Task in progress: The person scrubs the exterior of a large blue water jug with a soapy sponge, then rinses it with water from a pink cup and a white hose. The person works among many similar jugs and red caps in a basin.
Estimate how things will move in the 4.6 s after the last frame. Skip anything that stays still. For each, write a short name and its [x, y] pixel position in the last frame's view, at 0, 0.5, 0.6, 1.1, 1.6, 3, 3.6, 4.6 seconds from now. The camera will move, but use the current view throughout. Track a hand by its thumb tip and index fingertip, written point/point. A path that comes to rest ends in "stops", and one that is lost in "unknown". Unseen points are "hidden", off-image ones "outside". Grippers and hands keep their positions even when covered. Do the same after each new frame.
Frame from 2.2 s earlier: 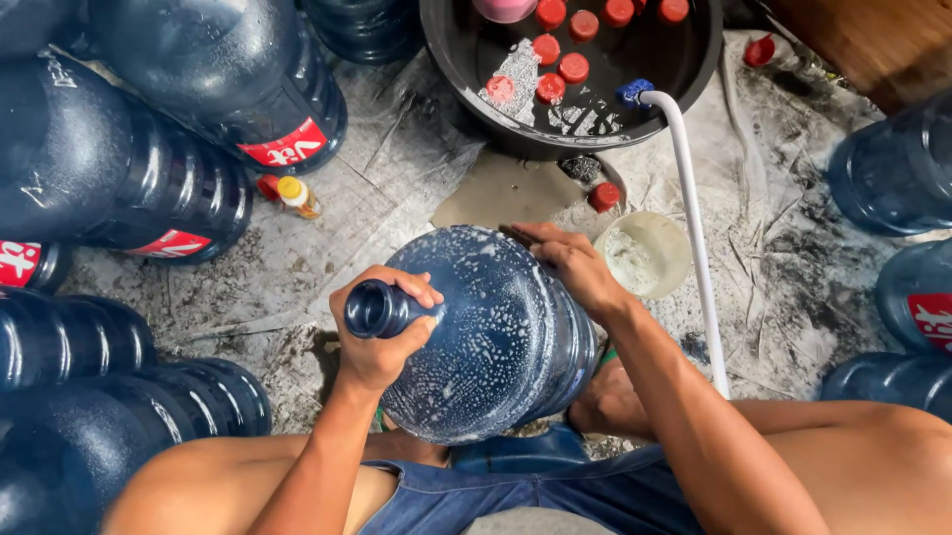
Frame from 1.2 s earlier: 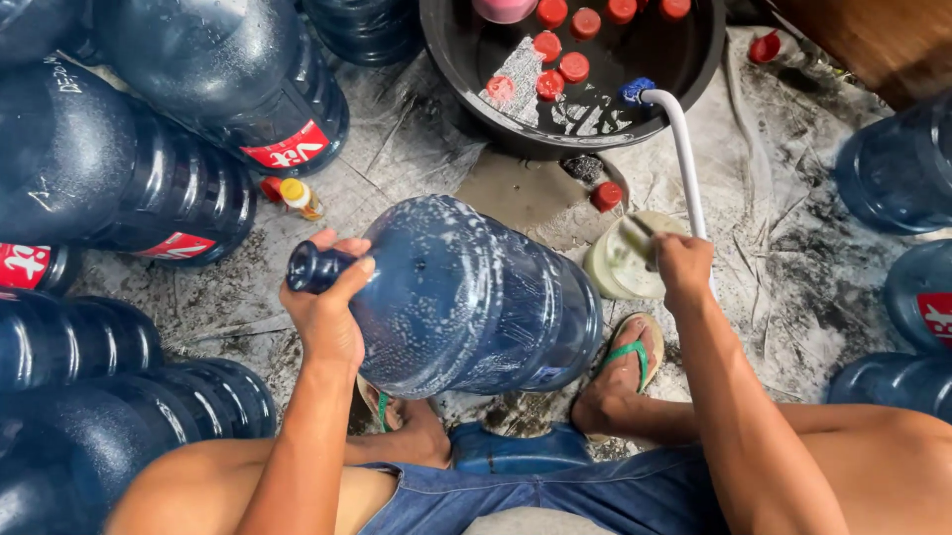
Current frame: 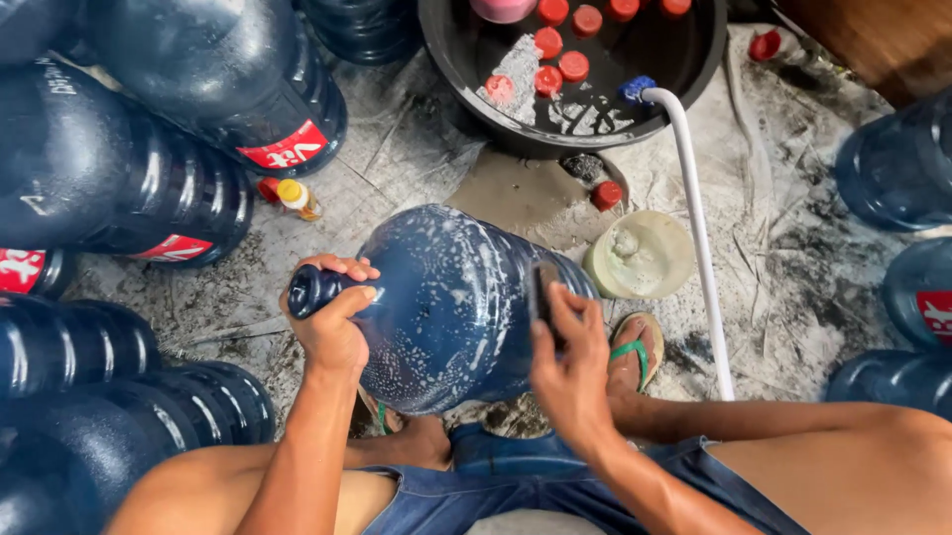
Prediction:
large blue water jug: [458, 309] [466, 319] [457, 316] [452, 326] [459, 315] [430, 301] [427, 302] [426, 294]
small dark scrub brush: [543, 294] [518, 243] [530, 278] [543, 338] [548, 256] [538, 320] [537, 283] [539, 315]
left hand: [369, 292]/[343, 273] [397, 294]/[362, 278] [388, 292]/[352, 277] [355, 263]/[313, 271] [406, 297]/[369, 285] [303, 265]/[258, 280] [314, 266]/[274, 283] [300, 268]/[268, 291]
right hand: [540, 324]/[551, 282] [529, 277]/[514, 242] [539, 322]/[535, 277] [536, 373]/[545, 332] [557, 282]/[553, 251] [529, 351]/[548, 314] [534, 314]/[545, 285] [527, 346]/[541, 313]

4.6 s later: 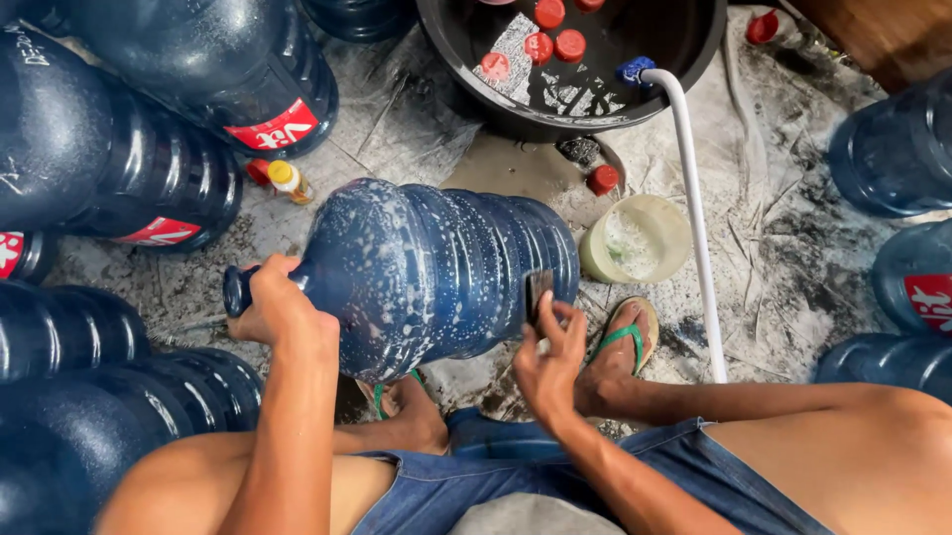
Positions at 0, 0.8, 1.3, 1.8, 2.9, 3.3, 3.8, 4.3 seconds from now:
large blue water jug: [424, 275] [423, 285] [458, 324] [430, 285] [420, 285] [412, 297] [423, 321] [430, 269]
small dark scrub brush: [538, 296] [567, 284] [541, 251] [539, 254] [532, 242] [514, 248] [506, 260] [651, 232]
left hand: [294, 249]/[260, 272] [306, 260]/[272, 274] [395, 292]/[360, 282] [382, 285]/[340, 269] [358, 274]/[317, 256] [330, 266]/[285, 260] [374, 291]/[332, 278] [406, 300]/[375, 287]
right hand: [526, 327]/[540, 293] [554, 314]/[573, 279] [543, 262]/[530, 252] [538, 293]/[543, 251] [540, 274]/[540, 238] [523, 269]/[519, 241] [515, 274]/[505, 257] [661, 244]/[659, 243]

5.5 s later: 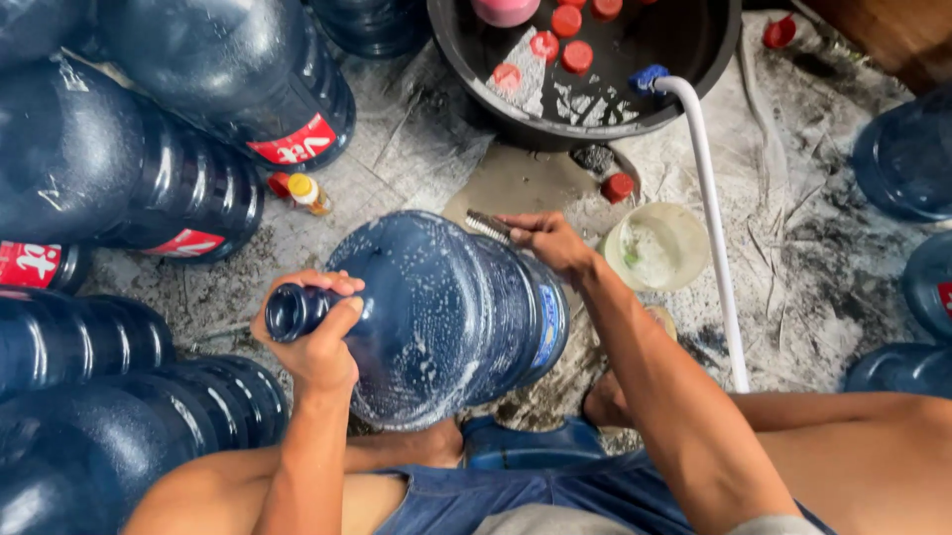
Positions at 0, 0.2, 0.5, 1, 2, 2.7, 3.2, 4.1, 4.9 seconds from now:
large blue water jug: [431, 318] [434, 316] [418, 306] [443, 319] [452, 289] [454, 286] [459, 269] [428, 218] [407, 220]
small dark scrub brush: [489, 226] [497, 233] [496, 244] [501, 235] [546, 251] [625, 244] [650, 236] [620, 297] [601, 271]
left hand: [366, 296]/[328, 291] [369, 291]/[334, 284] [347, 284]/[310, 279] [393, 293]/[357, 286] [399, 309]/[358, 289] [388, 295]/[347, 253] [377, 239]/[347, 233] [191, 260]/[215, 256] [184, 292]/[180, 284]
right hand: [510, 239]/[494, 222] [513, 251]/[497, 238] [513, 279]/[504, 241] [512, 257]/[497, 235] [559, 292]/[550, 246] [640, 274]/[628, 245] [655, 247]/[646, 230] [637, 289]/[643, 250] [601, 290]/[628, 255]

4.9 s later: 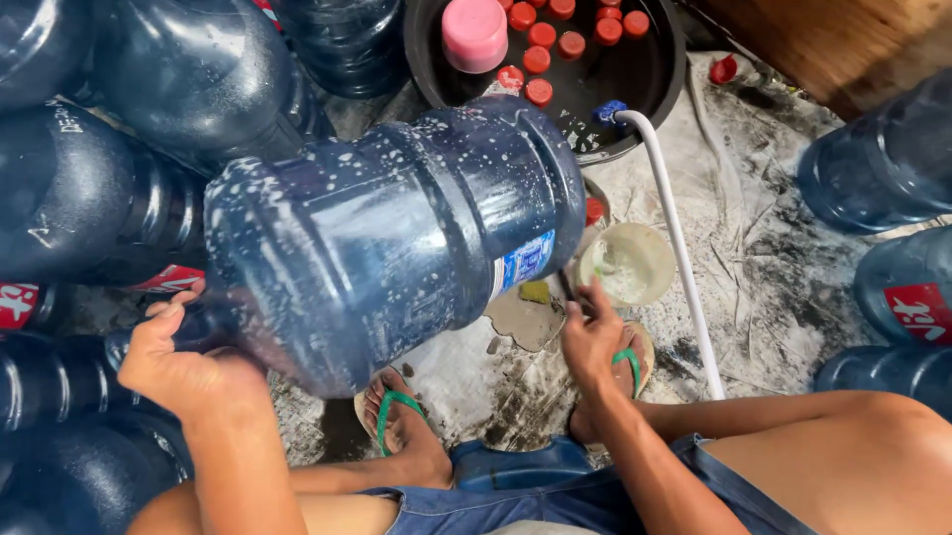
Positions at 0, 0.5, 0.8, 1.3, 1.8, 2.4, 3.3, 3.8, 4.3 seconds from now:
large blue water jug: [387, 245] [401, 293] [428, 295] [470, 306] [472, 303] [472, 310] [422, 227] [425, 202] [428, 182]
small dark scrub brush: [571, 288] [624, 259] [538, 257] [491, 232] [521, 375] [524, 266] [607, 278] stops
pink plastic cup: [474, 33] [474, 33] [474, 33] [474, 33] [474, 33] [474, 33] [474, 33] [459, 20] [486, 70]
left hand: [172, 319]/[167, 312] [363, 293]/[321, 295] [435, 281]/[420, 263] [506, 301]/[470, 214] [519, 307]/[475, 224] [527, 315]/[494, 249] [453, 221]/[439, 216] unknown
right hand: [573, 307]/[596, 273] [633, 269]/[632, 255] [568, 289]/[553, 260] [534, 282]/[472, 228] [564, 417]/[526, 383] [596, 286]/[537, 268] [537, 94]/[537, 93] [464, 30]/[474, 41] [497, 33]/[508, 50]

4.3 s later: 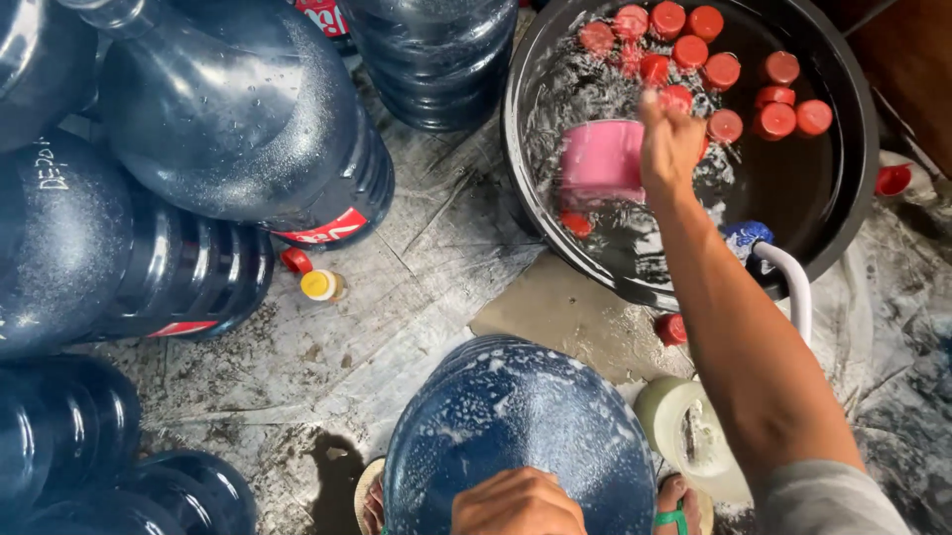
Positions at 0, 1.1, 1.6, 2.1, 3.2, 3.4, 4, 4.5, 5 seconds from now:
large blue water jug: [518, 446] [517, 500] outside outside outside outside outside outside outside
pink plastic cup: [605, 162] [629, 155] [641, 190] [706, 152] [694, 200] [758, 165] [656, 198] outside outside
left hand: [579, 520]/outside outside outside outside outside outside outside outside/[642, 517] outside/[667, 485]
right hand: [632, 112]/[637, 128] [648, 176]/[667, 150] [635, 220]/[625, 151] [710, 179]/[753, 111] [679, 238]/[692, 160] [708, 187]/[777, 121] [677, 191]/[697, 163] [917, 473]/[906, 398] outside

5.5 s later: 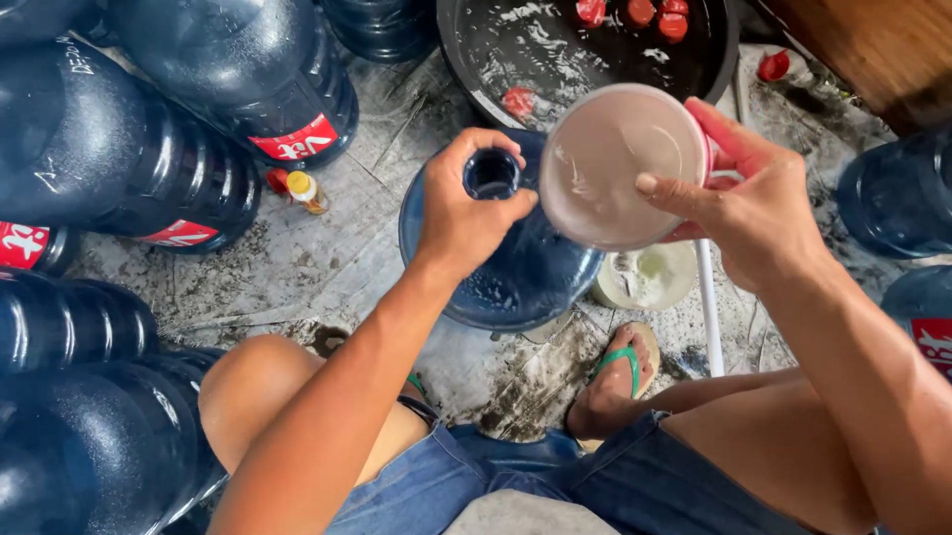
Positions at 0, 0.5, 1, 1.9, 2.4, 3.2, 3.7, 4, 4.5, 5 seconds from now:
large blue water jug: [501, 233] [498, 262] [497, 263] [504, 283] [529, 252] [490, 228] [479, 219] [478, 207] [519, 222] [524, 225]
pink plastic cup: [626, 166] [639, 166] [642, 184] [631, 153] [670, 90] [679, 75] [581, 69] [588, 69] [655, 43] [698, 38]
left hand: [528, 193]/[518, 154] [559, 221]/[554, 192] [550, 227]/[540, 199] [510, 305]/[547, 276] [590, 222]/[582, 170] [528, 178]/[506, 132] [556, 224]/[532, 182] [546, 202]/[535, 168] [590, 163]/[573, 133] [585, 191]/[583, 157]
right hand: [645, 184]/[689, 102] [662, 195]/[711, 100] [650, 212]/[707, 112] [646, 180]/[709, 90] [657, 150]/[816, 9] [665, 84]/[757, 24] [562, 101]/[588, 46] [604, 76]/[613, 71] [674, 54]/outside [645, 73]/outside

